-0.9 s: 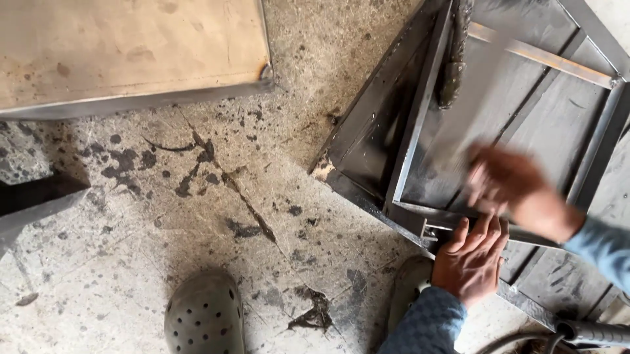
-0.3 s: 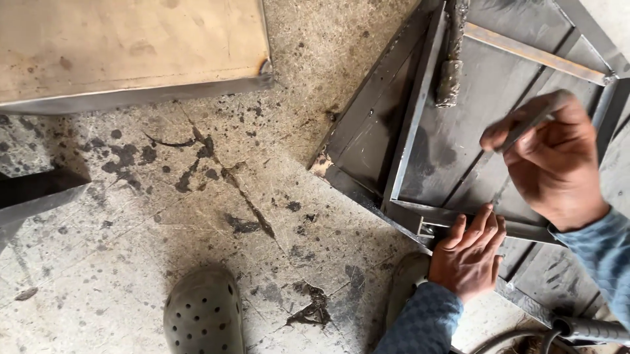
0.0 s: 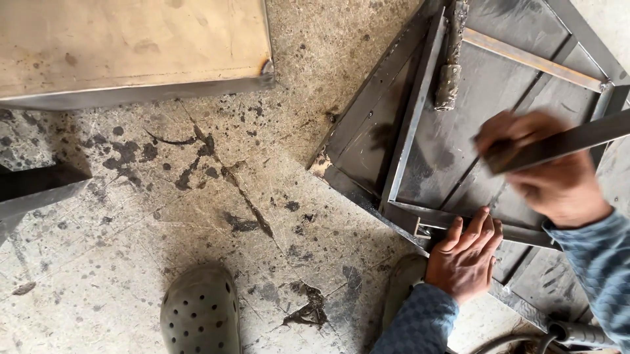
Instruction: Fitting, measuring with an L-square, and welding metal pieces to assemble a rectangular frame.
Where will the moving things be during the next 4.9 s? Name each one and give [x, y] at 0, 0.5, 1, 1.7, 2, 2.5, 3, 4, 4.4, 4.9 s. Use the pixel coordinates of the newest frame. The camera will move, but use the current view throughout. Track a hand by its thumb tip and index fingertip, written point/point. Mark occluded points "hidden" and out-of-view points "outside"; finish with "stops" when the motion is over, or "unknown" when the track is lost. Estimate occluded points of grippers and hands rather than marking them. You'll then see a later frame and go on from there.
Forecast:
steel L-square: [551, 148] [459, 218] [457, 214] [457, 110] [478, 119] [447, 196] [478, 222] [451, 223] [452, 223] [454, 218]
left hand: [495, 254]/[495, 220] [489, 258]/[486, 247] [494, 257]/[490, 248] [496, 250]/[495, 221] [496, 251]/[493, 223] [493, 255]/[483, 238] [499, 257]/[495, 238] [489, 252]/[489, 229] [489, 253]/[487, 232] [492, 252]/[490, 226]
right hand: [511, 164]/[510, 145] [418, 194]/[399, 187] [416, 190]/[394, 182] [446, 165]/[433, 168] [478, 167]/[460, 173] [472, 179]/[452, 174] [422, 179]/[417, 178] [414, 189]/[408, 183] [417, 191]/[408, 184] [421, 183]/[414, 178]

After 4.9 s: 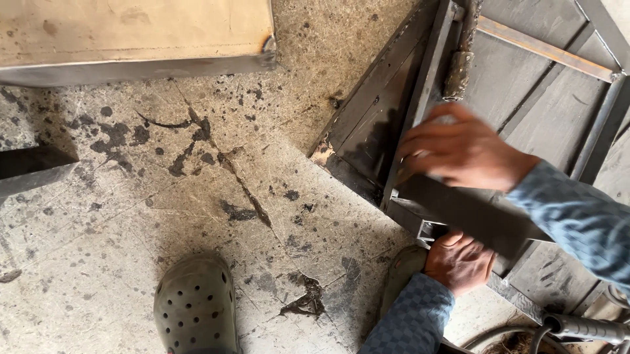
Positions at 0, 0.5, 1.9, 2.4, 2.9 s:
steel L-square: [459, 211] [467, 176] [516, 249] [470, 221] [462, 222]
left hand: [494, 246]/[493, 220] [493, 250]/[495, 224] [476, 240]/[468, 236] [488, 251]/[484, 240] [497, 257]/[496, 251]
right hand: [426, 175]/[420, 169] [490, 167]/[470, 170] [476, 239]/[482, 222] [424, 188]/[414, 179] [423, 192]/[404, 185]

